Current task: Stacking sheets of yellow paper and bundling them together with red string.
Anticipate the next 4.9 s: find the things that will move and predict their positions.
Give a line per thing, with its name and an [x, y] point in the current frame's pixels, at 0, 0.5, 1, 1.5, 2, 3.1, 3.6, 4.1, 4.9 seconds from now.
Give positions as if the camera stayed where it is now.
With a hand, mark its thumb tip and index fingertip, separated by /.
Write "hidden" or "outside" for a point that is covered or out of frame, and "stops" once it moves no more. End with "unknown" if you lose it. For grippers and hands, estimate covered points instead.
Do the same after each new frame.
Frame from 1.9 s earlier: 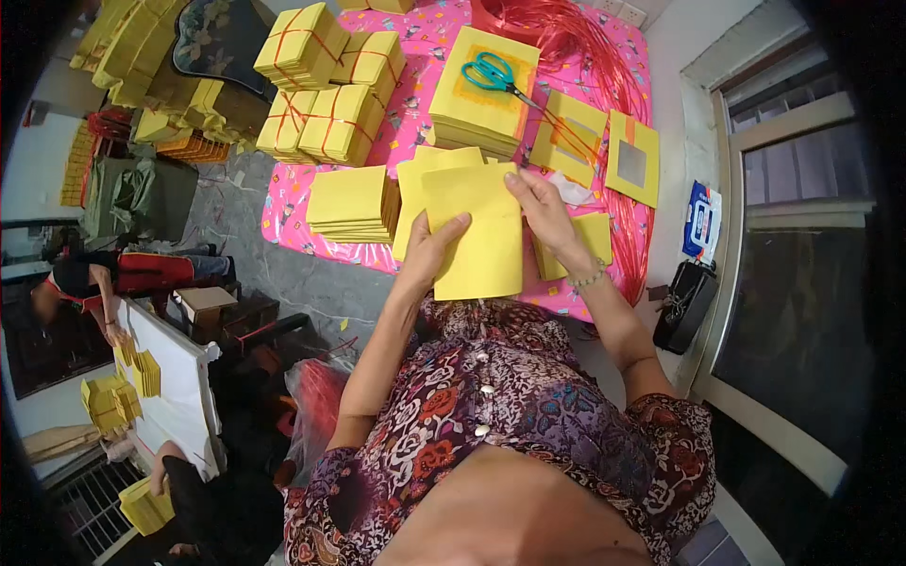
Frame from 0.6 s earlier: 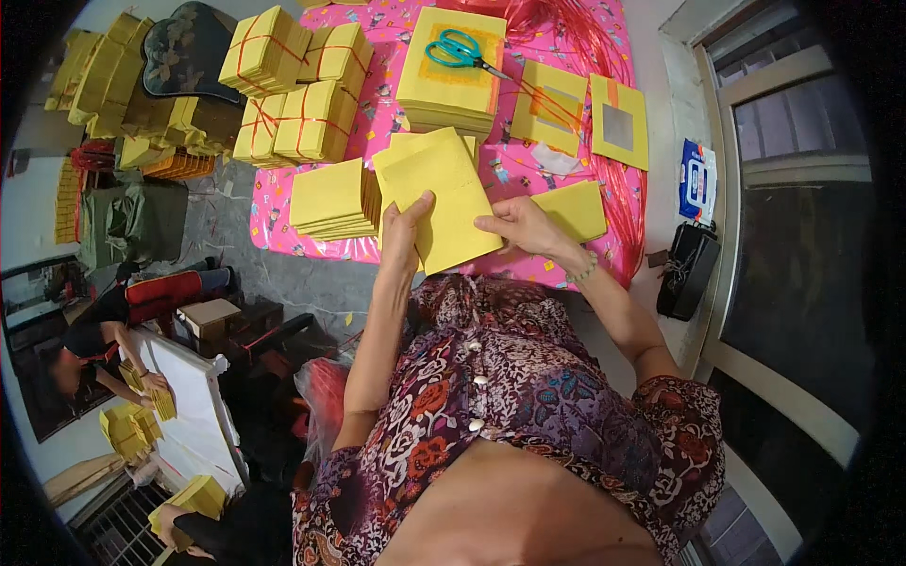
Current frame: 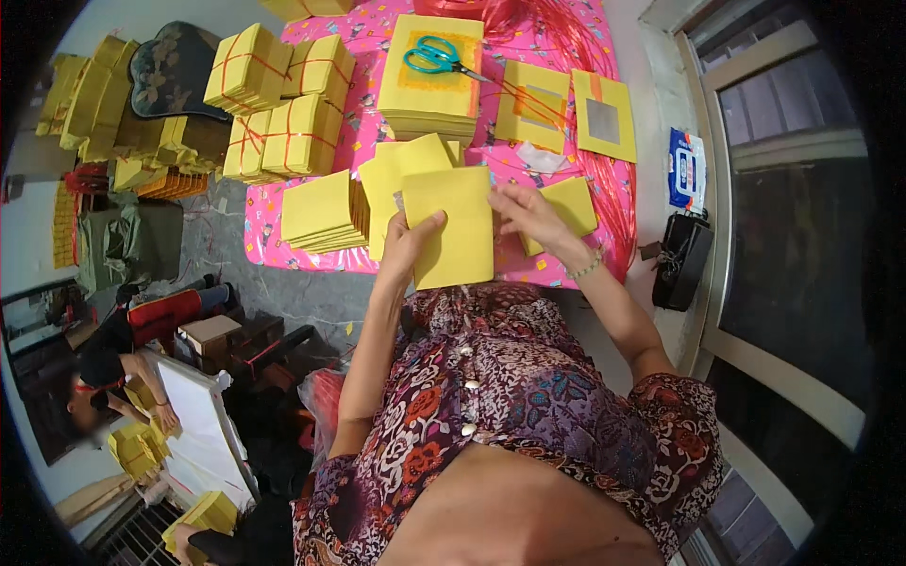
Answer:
folded yellow paper sheets: [450, 228] [497, 230] [565, 206] [557, 212] stops
yellow paper sheets with silver foil: [396, 173] [396, 173] [396, 173] [396, 173] [396, 173] [396, 173] [420, 197] stops
left hand: [436, 211]/[436, 202] [495, 214]/[498, 209] [471, 196]/[467, 177] [438, 213]/[436, 198] [435, 217]/[433, 204] [439, 269]/[437, 241] [439, 259]/[435, 250] stops
right hand: [487, 202]/[480, 205] [525, 212]/[516, 210] [582, 221]/[577, 213] [572, 220]/[574, 215] [564, 225]/[573, 220] [485, 255]/[466, 230] [477, 238]/[481, 231] stops

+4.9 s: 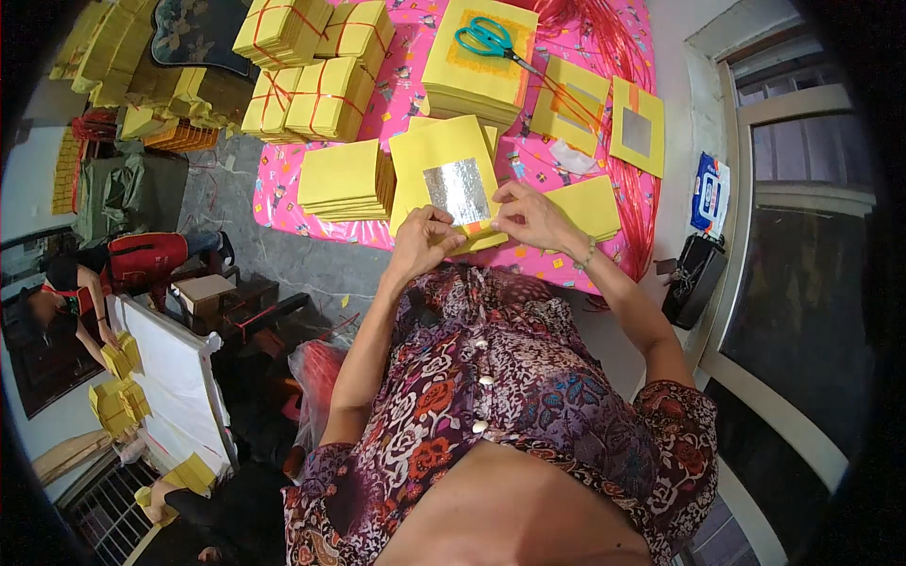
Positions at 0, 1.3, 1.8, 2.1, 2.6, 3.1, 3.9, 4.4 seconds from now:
yellow paper sheets with silver foil: [449, 178] [449, 156] [454, 184] [460, 177] [467, 189] [473, 192] [474, 187] [463, 182]
left hand: [459, 241]/[455, 234] [431, 203]/[436, 190] [447, 197]/[432, 168] [452, 197]/[439, 175] [458, 197]/[444, 172] [458, 196]/[454, 184] [457, 185]/[446, 177] [452, 160]/[453, 157]
right hand: [499, 224]/[504, 219] [450, 206]/[463, 133] [459, 205]/[457, 174] [461, 200]/[465, 169] [470, 205]/[469, 180] [468, 207]/[468, 189] [470, 201]/[469, 179] [467, 172]/[463, 166]

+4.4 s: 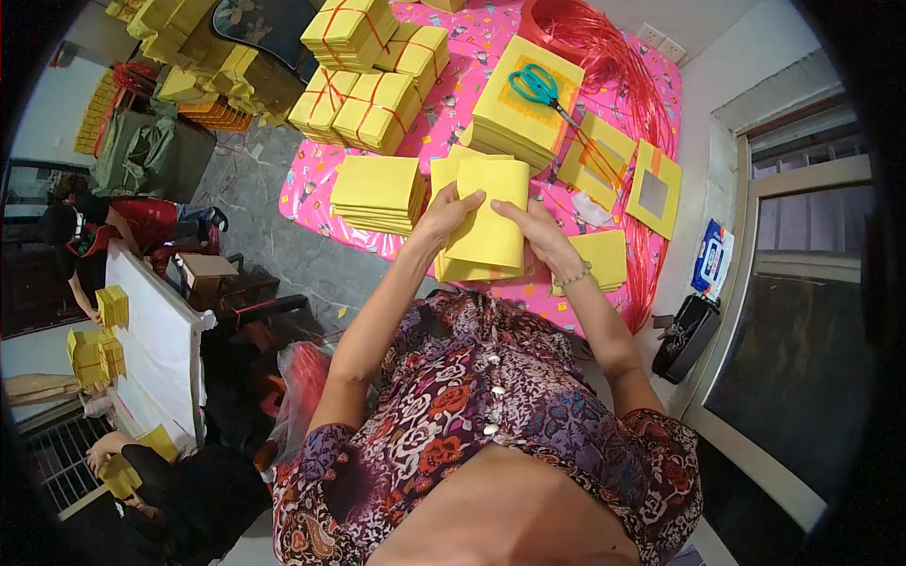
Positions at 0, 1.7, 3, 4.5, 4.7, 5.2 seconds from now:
yellow paper sheets with silver foil: [490, 212] [492, 214] [492, 222] [478, 212] [477, 207] [478, 194]
left hand: [483, 191]/[483, 188] [491, 192]/[488, 197] [486, 206]/[479, 180] [467, 192]/[461, 169] [466, 187]/[459, 168] [465, 178]/[459, 164]
right hand: [496, 203]/[491, 198] [501, 203]/[494, 200] [518, 188]/[508, 182] [503, 208]/[496, 215] [500, 209]/[495, 217] [502, 216]/[497, 223]

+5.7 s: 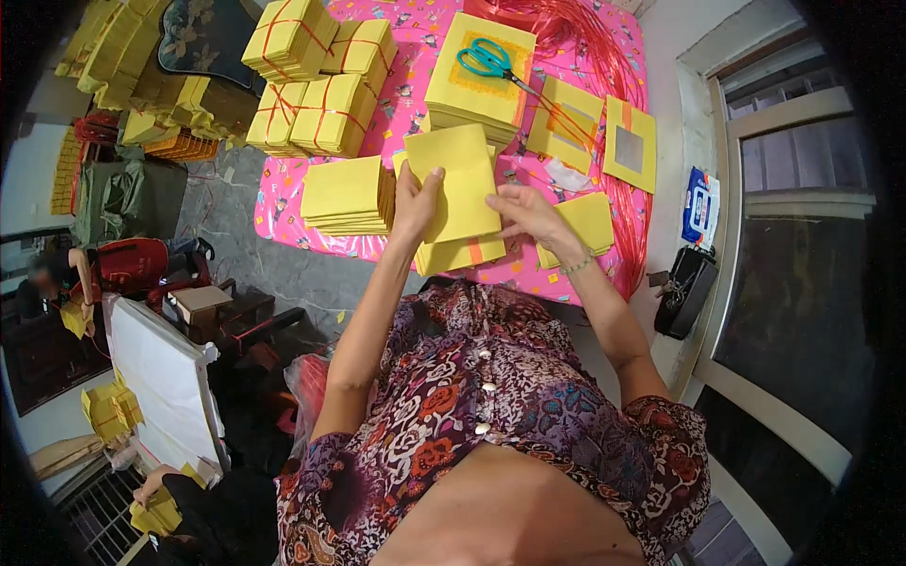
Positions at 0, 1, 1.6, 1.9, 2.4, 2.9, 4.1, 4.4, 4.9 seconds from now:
yellow paper sheets with silver foil: [453, 184] [592, 219] [577, 230] [581, 230] [581, 227] stops
yellow paper sheets with silver foil: [460, 248] [460, 248] [460, 248] [460, 248] [460, 248] [460, 248] [447, 193] stops
left hand: [441, 169]/[435, 157] [561, 212]/[552, 195] [544, 221]/[545, 202] [546, 221]/[549, 203] [545, 223]/[547, 204] [528, 214]/[530, 194] [455, 262]/[452, 248] [455, 255]/[448, 250] [446, 244]/[440, 244]
right hand: [489, 199]/[484, 205] [600, 228]/[593, 221] [581, 237]/[582, 235] [578, 242]/[611, 237] [537, 257]/[585, 224] [541, 252]/[588, 219] [496, 244]/[497, 235] [492, 237]/[496, 230] [496, 241]/[507, 218]

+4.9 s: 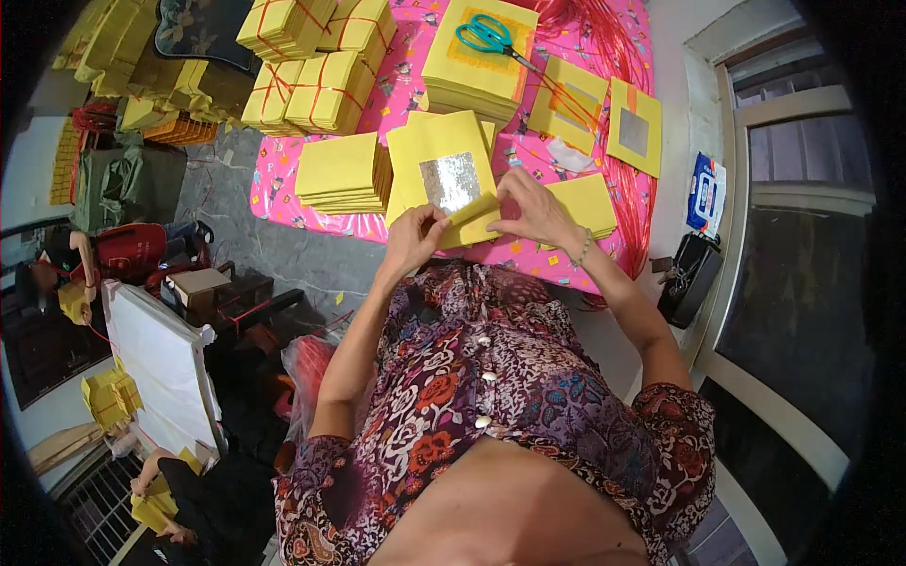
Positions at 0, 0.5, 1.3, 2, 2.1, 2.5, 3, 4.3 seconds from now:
yellow paper sheets with silver foil: [444, 173] [443, 173] [443, 172] [456, 164] [457, 170] [467, 190] [469, 194] [476, 180]
left hand: [444, 226]/[438, 226] [435, 220]/[433, 213] [453, 236]/[448, 219] [431, 196]/[431, 176] [435, 195]/[436, 175] [436, 192]/[425, 179] [443, 191]/[435, 167] [458, 182]/[445, 152]
right hand: [495, 223]/[508, 200] [503, 239]/[492, 209] [484, 211]/[496, 202] [458, 196]/[465, 153] [455, 200]/[457, 160] [464, 198]/[466, 169] [472, 198]/[483, 164] [496, 168]/[492, 152]

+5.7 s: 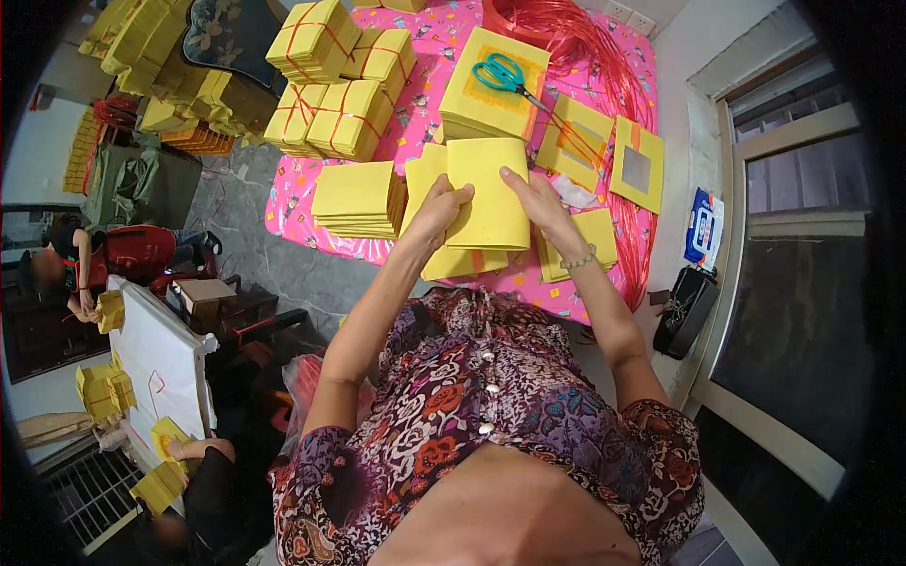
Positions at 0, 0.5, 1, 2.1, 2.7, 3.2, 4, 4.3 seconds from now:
yellow paper sheets with silver foil: [487, 194] [484, 190] [485, 187] [511, 221] [491, 226] [464, 223] [445, 206] [452, 205]
left hand: [474, 183]/[473, 182] [475, 181]/[468, 180] [471, 182]/[463, 164] [491, 216]/[480, 193] [468, 215]/[451, 197] [443, 207]/[432, 192] [426, 194]/[420, 169] [436, 190]/[428, 166]
right hand: [505, 171]/[495, 178] [499, 170]/[495, 175] [507, 169]/[498, 165] [554, 214]/[539, 191] [550, 217]/[520, 191] [513, 185]/[504, 179] [468, 229]/[466, 235] [478, 239]/[477, 246]

